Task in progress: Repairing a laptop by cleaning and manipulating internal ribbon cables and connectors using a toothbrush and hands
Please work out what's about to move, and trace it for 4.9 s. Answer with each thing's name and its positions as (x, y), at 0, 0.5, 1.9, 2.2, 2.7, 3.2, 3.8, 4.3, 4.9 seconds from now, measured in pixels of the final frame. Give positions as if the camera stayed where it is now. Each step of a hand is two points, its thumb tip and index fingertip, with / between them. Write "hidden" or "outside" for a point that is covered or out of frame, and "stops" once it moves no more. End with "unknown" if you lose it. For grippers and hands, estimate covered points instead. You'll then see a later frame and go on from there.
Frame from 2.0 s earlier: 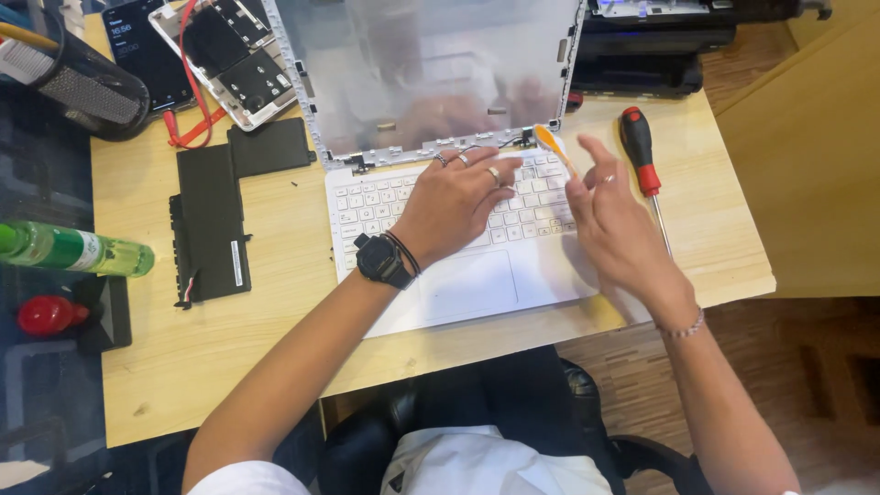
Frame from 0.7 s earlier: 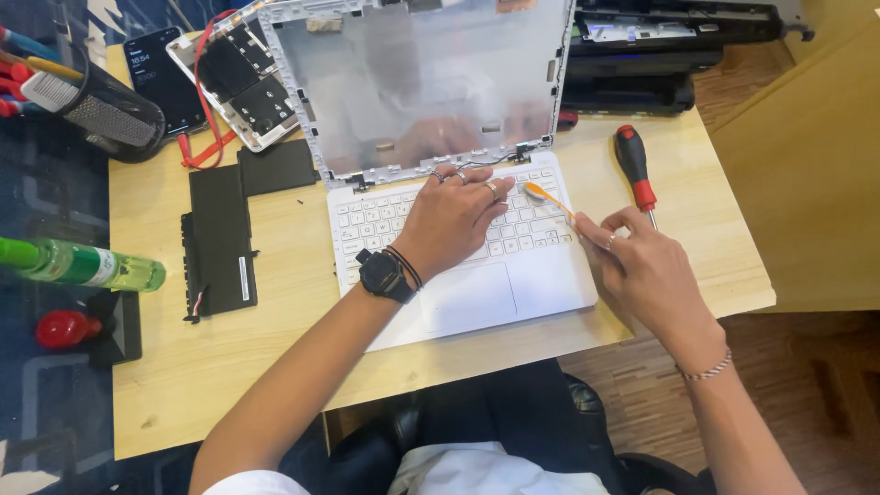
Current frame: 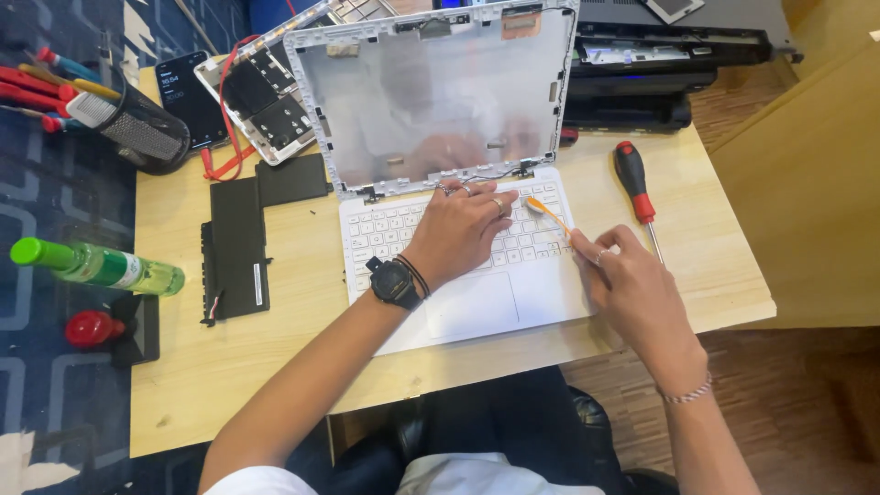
orange and white toothbrush: (565, 227) (564, 228) (535, 154) (531, 155) (531, 158) (519, 192) (502, 194) (499, 195) (547, 146)
left hand: (511, 220)/(501, 218) (509, 218)/(501, 217) (498, 196)/(507, 189) (497, 195)/(506, 189) (497, 197)/(504, 191) (489, 189)/(490, 191) (473, 176)/(481, 170) (470, 175)/(478, 170) (503, 203)/(505, 198)
right hand: (581, 261)/(568, 240) (581, 263)/(568, 242) (540, 203)/(542, 197) (537, 198)/(546, 196) (534, 203)/(548, 196) (530, 212)/(522, 199) (526, 215)/(515, 199) (524, 217)/(517, 207) (521, 188)/(525, 171)

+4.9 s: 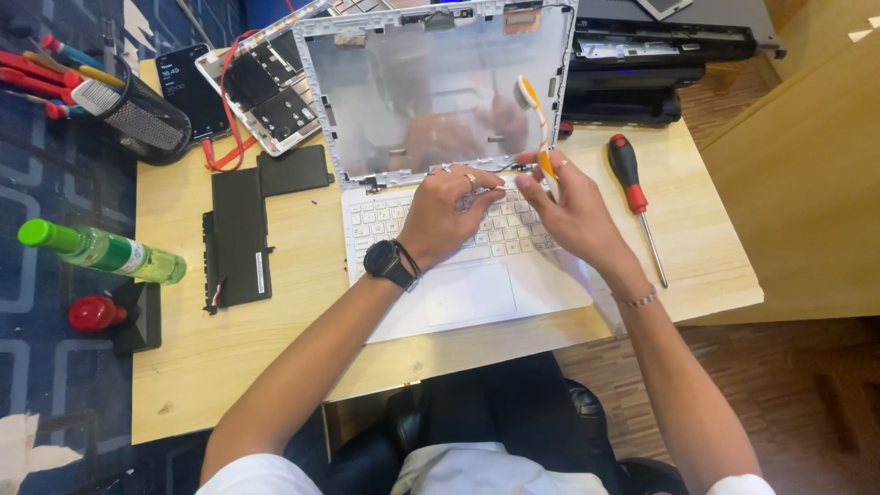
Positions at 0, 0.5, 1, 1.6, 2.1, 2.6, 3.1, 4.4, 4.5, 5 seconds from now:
orange and white toothbrush: (543, 138) (560, 212) (549, 213) (555, 218) (555, 217) (554, 213) (544, 188) (500, 164) (492, 186) (504, 174)
left hand: (500, 193)/(502, 188) (495, 196)/(492, 195) (498, 192)/(495, 194) (494, 191)/(492, 193) (496, 192)/(493, 194) (495, 191)/(492, 192) (497, 193)/(493, 195) (489, 180)/(496, 184) (488, 183)/(493, 179) (478, 170)/(488, 180)
right hand: (518, 178)/(521, 162) (573, 241)/(564, 208) (580, 243)/(553, 221) (592, 256)/(562, 232) (595, 244)/(561, 225) (588, 239)/(559, 219) (546, 215)/(542, 182) (498, 198)/(499, 174) (511, 198)/(499, 173) (523, 196)/(510, 176)

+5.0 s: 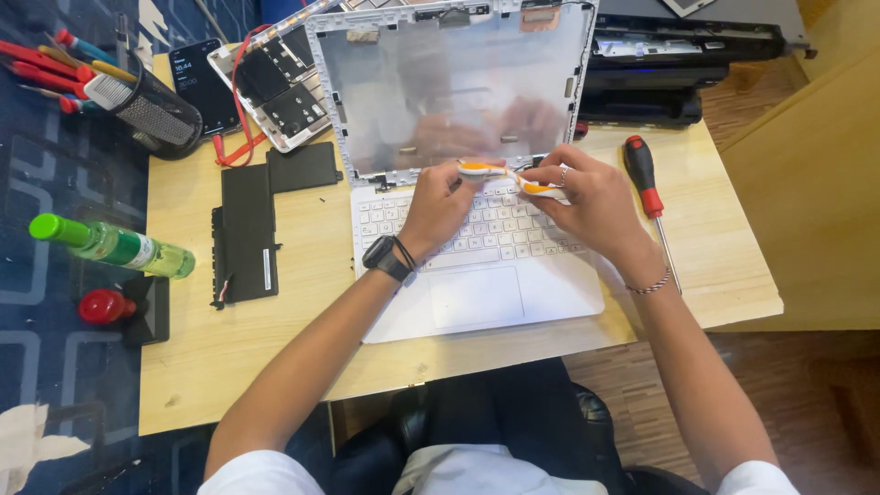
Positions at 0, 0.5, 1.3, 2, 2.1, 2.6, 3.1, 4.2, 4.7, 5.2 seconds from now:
orange and white toothbrush: (514, 176) (517, 180) (525, 195) (520, 193) (518, 191) (512, 170) (512, 175) (504, 195) (502, 200) (492, 192)
left hand: (488, 171)/(499, 182) (477, 170)/(498, 166) (476, 164)/(495, 163) (472, 159)/(491, 159) (473, 159)/(491, 158) (469, 165)/(481, 172) (470, 163)/(488, 160) (459, 152)/(481, 153) (444, 144)/(469, 143) (447, 142)/(471, 143)
right hand: (534, 199)/(521, 178) (532, 209)/(524, 189) (530, 223)/(525, 190) (537, 210)/(528, 194) (538, 209)/(530, 194) (540, 197)/(529, 189) (527, 201)/(530, 181) (511, 215)/(509, 199) (512, 217)/(504, 196) (517, 213)/(513, 197)

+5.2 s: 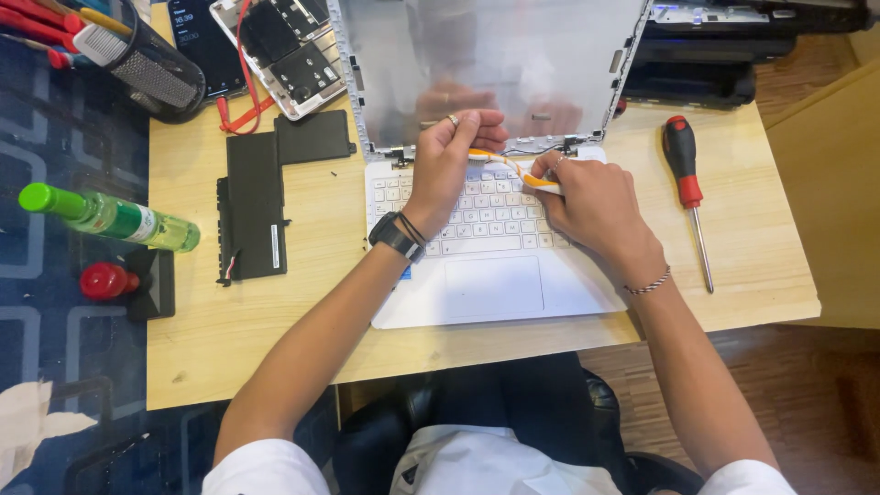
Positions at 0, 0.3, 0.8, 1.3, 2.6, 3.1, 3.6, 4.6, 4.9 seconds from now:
orange and white toothbrush: (518, 170) (517, 166) (563, 131) (579, 109) (573, 210) (585, 215) (558, 109) (572, 113) (574, 109)
small white keycap: hidden hidden hidden (540, 153) (517, 142) (524, 145) (536, 155) (541, 164) (538, 168)
left hand: (474, 114)/(501, 116) (472, 114)/(499, 118) (476, 114)/(504, 116) (535, 160)/(536, 157) (522, 148)/(522, 150) (520, 148)/(526, 151) (525, 153)/(531, 155) (532, 158)/(534, 169) (534, 160)/(534, 168)
right hand: (544, 196)/(541, 177) (544, 191)/(543, 177) (547, 162)/(552, 164) (551, 155)/(554, 132) (600, 257)/(580, 221) (618, 261)/(594, 231) (542, 148)/(542, 142) (553, 162)/(552, 157) (547, 166)/(545, 167)

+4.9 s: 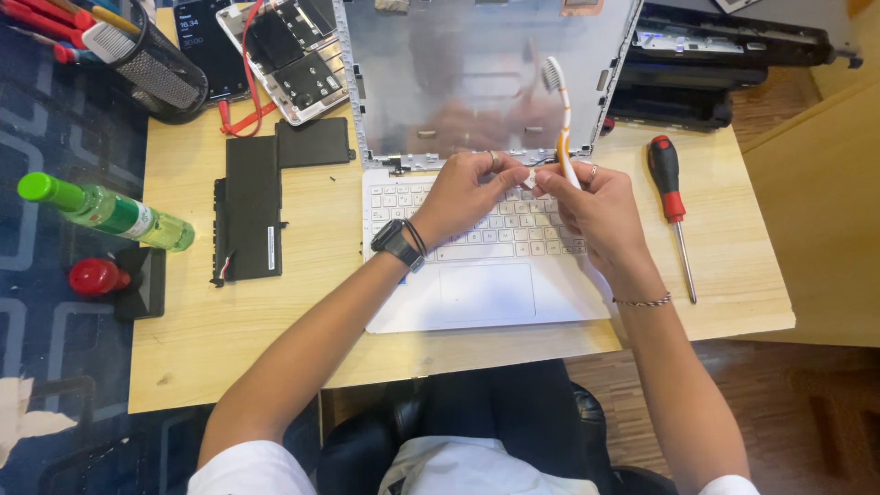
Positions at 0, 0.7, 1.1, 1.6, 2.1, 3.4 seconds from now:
orange and white toothbrush: (565, 124) (560, 132) (546, 141) (543, 146) (532, 159) (568, 123)
left hand: (527, 171)/(527, 179) (524, 163)/(524, 171) (511, 151)/(519, 164) (510, 151)/(519, 163) (501, 142)/(514, 153) (527, 180)/(529, 175)
right hand: (539, 177)/(537, 178) (540, 181)/(538, 188) (535, 190)/(538, 187) (534, 192)/(545, 195) (531, 196)/(534, 179) (540, 179)/(539, 173)

